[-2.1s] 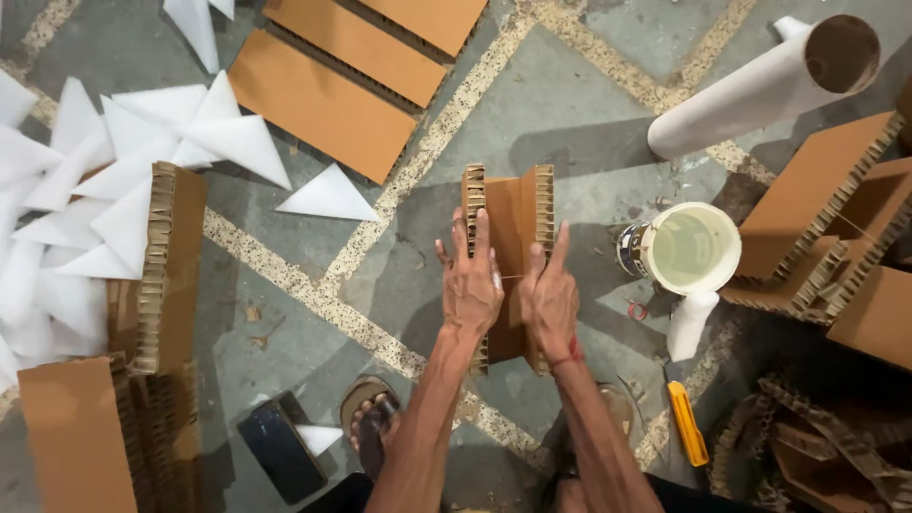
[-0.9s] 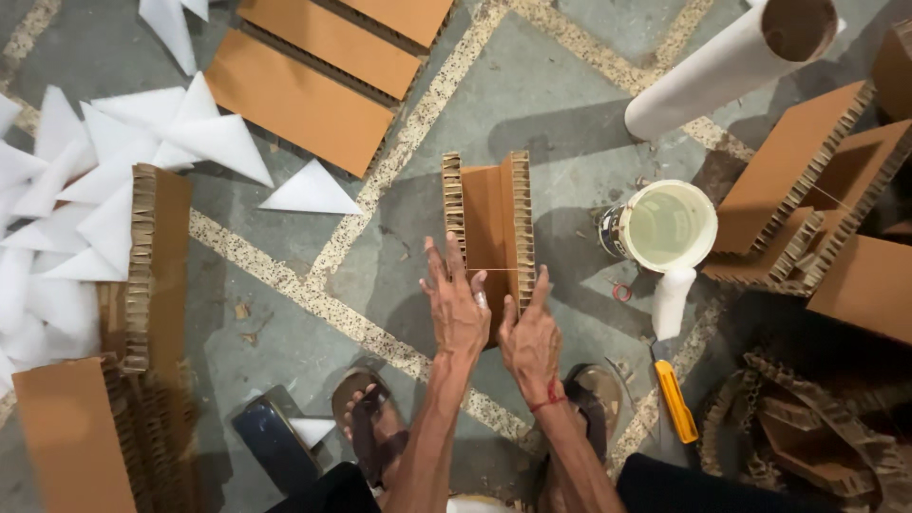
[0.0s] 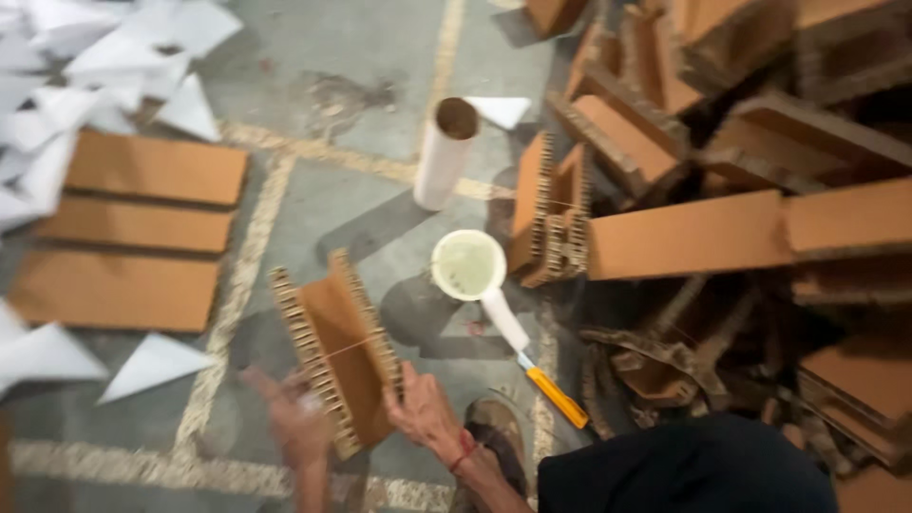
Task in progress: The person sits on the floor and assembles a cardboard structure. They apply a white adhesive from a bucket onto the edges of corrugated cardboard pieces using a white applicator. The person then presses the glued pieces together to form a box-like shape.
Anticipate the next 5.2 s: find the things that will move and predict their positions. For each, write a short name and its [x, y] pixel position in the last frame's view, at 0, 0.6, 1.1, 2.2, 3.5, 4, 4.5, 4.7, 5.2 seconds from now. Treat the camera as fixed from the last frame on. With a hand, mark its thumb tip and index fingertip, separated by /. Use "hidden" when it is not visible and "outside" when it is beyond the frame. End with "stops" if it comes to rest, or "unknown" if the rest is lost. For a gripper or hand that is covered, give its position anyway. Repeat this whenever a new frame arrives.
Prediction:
folded honeycomb cardboard channel with rubber band: [339, 349] [663, 20] hidden hidden hidden hidden hidden hidden hidden
three-panel grooved cardboard sheet: [135, 228] [135, 228] [135, 228] [100, 233] [314, 345] [320, 338] stops
white foam glue applicator: [504, 319] [504, 319] [504, 319] [504, 319] [522, 324] [502, 257] [493, 269] [488, 263] [491, 261]
left hand: [309, 394]/[243, 375] [215, 363]/[241, 351] [253, 390]/[216, 375] [208, 413]/[199, 414] [242, 427]/[257, 418] [251, 409]/[276, 404] stops
right hand: [388, 387]/[398, 372] [709, 109]/[682, 105] [811, 38]/[780, 48] [169, 330]/[145, 262] [545, 326]/[513, 322] [487, 268]/[496, 253] [478, 278]/[490, 263] [473, 276]/[485, 262] [476, 269]/[492, 260]

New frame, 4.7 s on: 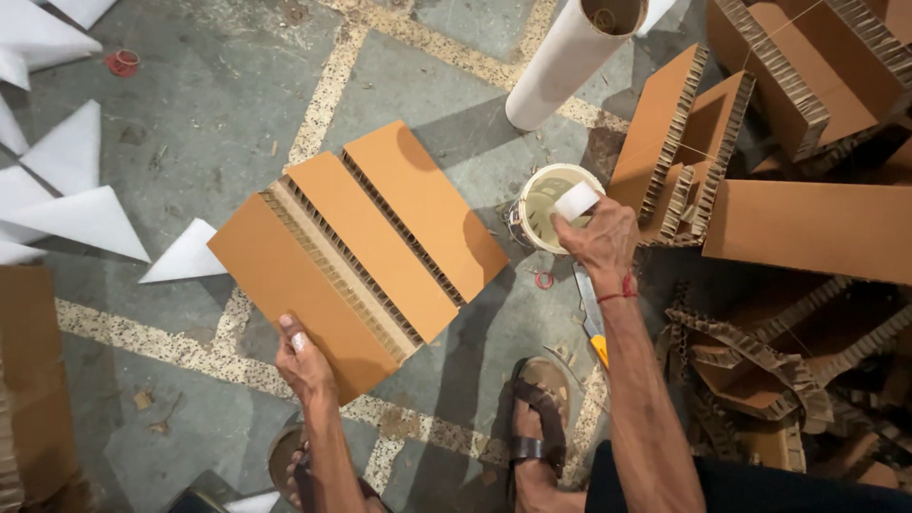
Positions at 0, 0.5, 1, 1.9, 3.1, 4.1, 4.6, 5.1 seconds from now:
three-panel grooved cardboard sheet: [365, 254] [364, 255] [364, 258] [352, 265] [353, 272] [360, 269] [367, 274] [380, 283]
white foam glue applicator: [574, 202] [577, 200] [635, 211] [444, 306] [446, 319] [443, 281] [463, 338] [396, 203]
left hand: [284, 319]/[301, 313] [283, 319]/[303, 314] [283, 319]/[302, 313] [289, 321]/[318, 314] [292, 322]/[319, 319] [304, 323]/[333, 320] [307, 324]/[339, 322] [320, 324]/[333, 325]
right hand: [555, 216]/[571, 200] [561, 208]/[578, 199] [646, 204]/[654, 198] [426, 321]/[442, 296] [401, 331]/[415, 317] [415, 311]/[423, 287] [445, 365]/[434, 357] [359, 229]/[378, 219]

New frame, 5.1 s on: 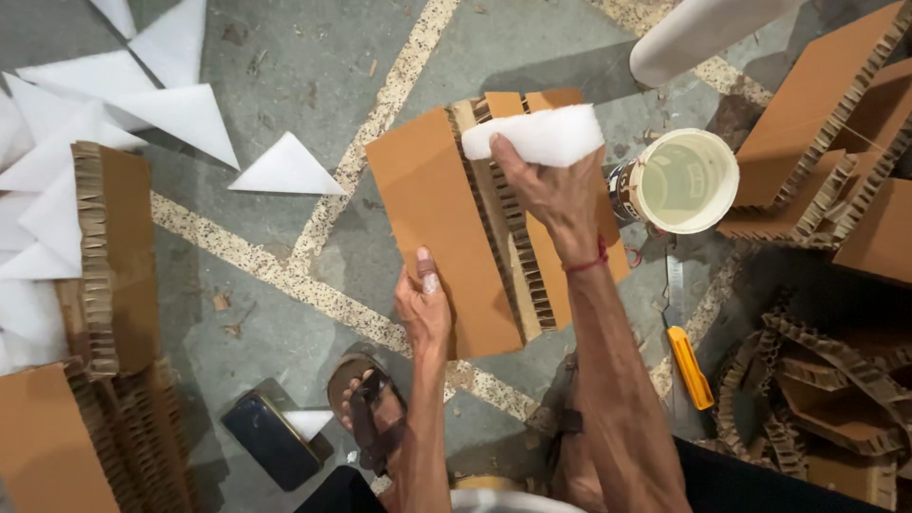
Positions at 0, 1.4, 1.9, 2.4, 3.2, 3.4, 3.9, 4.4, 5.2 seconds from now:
white foam glue applicator: [536, 137] [552, 147] [573, 263] [719, 163] [705, 160] [771, 146] [769, 200] [593, 228] [579, 170]
left hand: [422, 251]/[427, 255] [419, 246]/[426, 253] [432, 249]/[415, 238] [406, 221]/[385, 215] [411, 189]/[393, 191] [409, 179]/[397, 195] [395, 196]/[402, 216] [401, 202]/[414, 230] [409, 214]/[419, 234]
right hand: [498, 158]/[515, 151] [517, 162]/[532, 152] [546, 277]/[557, 258] [697, 170]/[713, 153] [696, 186]/[717, 171] [741, 169]/[771, 153] [771, 198]/[768, 208] [577, 233]/[585, 228] [539, 186]/[543, 168]

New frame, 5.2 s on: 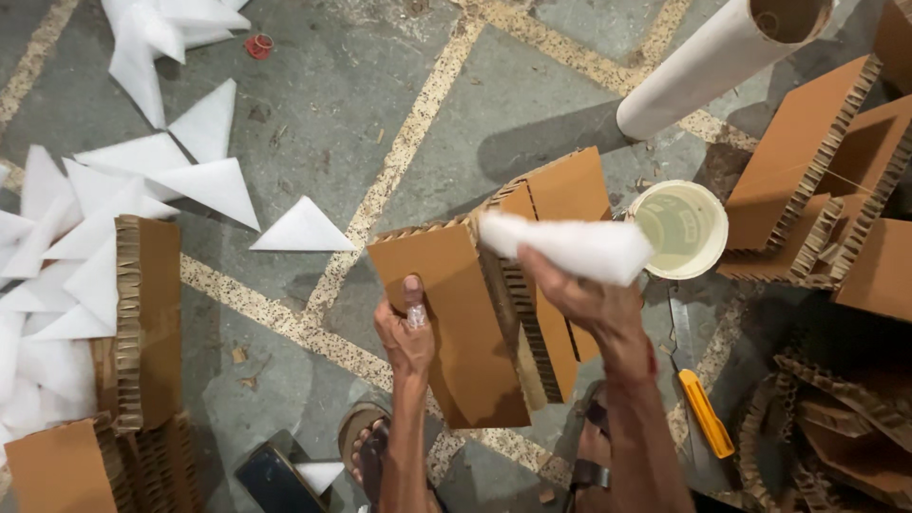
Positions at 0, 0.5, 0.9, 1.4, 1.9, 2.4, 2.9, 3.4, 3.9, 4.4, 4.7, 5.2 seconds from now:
three-panel grooved cardboard sheet: [506, 296] [512, 299] [513, 296] [512, 299] [514, 304] [521, 312] [515, 306] [500, 297] [495, 292] [476, 273] [478, 278] [481, 280]
white foam glue applicator: [567, 245] [569, 245] [569, 318] [588, 296] [565, 276] [579, 242] [600, 341] [593, 335] [589, 366] [569, 374] [730, 340] [742, 245]
left hand: [413, 285]/[426, 299] [419, 288]/[434, 302] [422, 286]/[435, 299] [422, 286]/[433, 297] [421, 287]/[436, 301] [428, 286]/[445, 299] [424, 288]/[434, 297] [403, 280]/[422, 298] [402, 277]/[418, 295] [361, 261]/[393, 274] [371, 256]/[379, 284] [466, 258]/[411, 201]
right hand: [531, 260]/[533, 244] [527, 245]/[529, 235] [534, 319]/[544, 296] [545, 307]/[544, 297] [529, 266]/[538, 254] [528, 238]/[543, 228] [550, 346]/[559, 334] [549, 334]/[549, 319] [551, 382]/[558, 360] [558, 402]/[551, 365] [652, 346]/[665, 321] [713, 252]/[729, 235]

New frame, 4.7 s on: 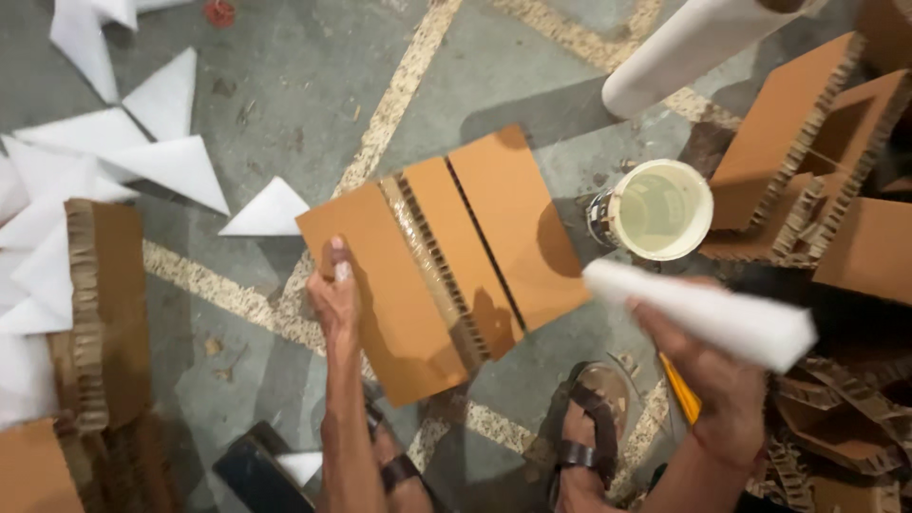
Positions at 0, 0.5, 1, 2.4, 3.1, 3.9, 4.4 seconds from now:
three-panel grooved cardboard sheet: [453, 259] [455, 262] [450, 263] [443, 242] [438, 261] [439, 270] [440, 270]
white foam glue applicator: [701, 312] [713, 218] [670, 204] [655, 259] [531, 263] [540, 282] [525, 305]
left hand: [340, 240]/[350, 269] [440, 239]/[380, 181] [439, 245]/[400, 181] [412, 203]/[392, 161] [419, 239]/[411, 201] stops
right hand: [626, 322]/[639, 296] [685, 226]/[700, 209] [654, 221]/[678, 209] [663, 261]/[662, 263] [507, 263]/[517, 245] [500, 235]/[515, 214] [503, 308]/[512, 290]

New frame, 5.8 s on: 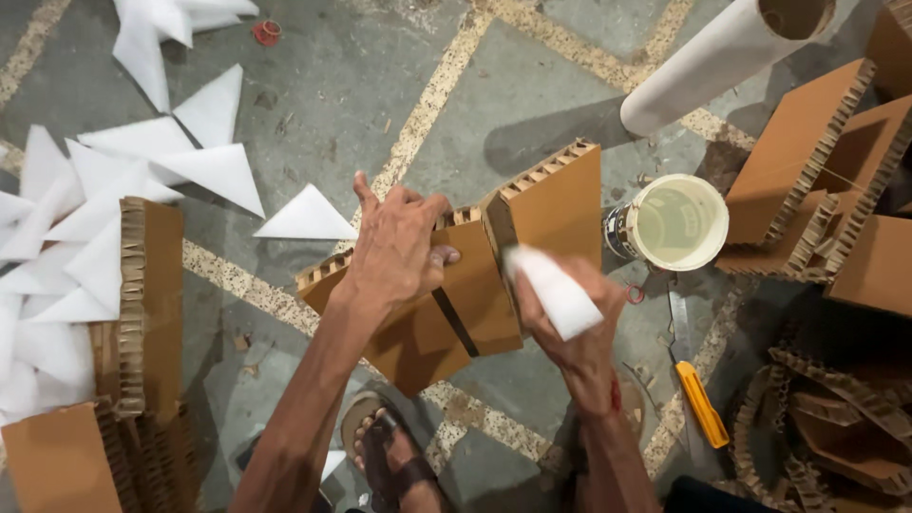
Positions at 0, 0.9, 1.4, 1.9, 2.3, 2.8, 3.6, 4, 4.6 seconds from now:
three-panel grooved cardboard sheet: [463, 278] [460, 277] [461, 277] [464, 277] [461, 273] [454, 250] [464, 241] [465, 235] [458, 229]
white foam glue applicator: [554, 291] [539, 305] [536, 260] [570, 303] [566, 330] [736, 224] [790, 215] [806, 238] [726, 271]
left hand: [449, 257]/[445, 215] [446, 254]/[440, 215] [444, 250]/[439, 214] [453, 248]/[443, 206] [450, 238]/[440, 196] [444, 199]/[431, 151] [505, 335]/[510, 331] [491, 314]/[506, 320] [488, 307]/[496, 303]
right hand: [525, 279]/[537, 266] [522, 301]/[532, 292] [516, 249]/[519, 236] [541, 297]/[550, 285] [554, 333]/[563, 333] [707, 230]/[724, 213] [749, 220]/[783, 210] [782, 238]/[788, 245] [713, 273]/[710, 279]

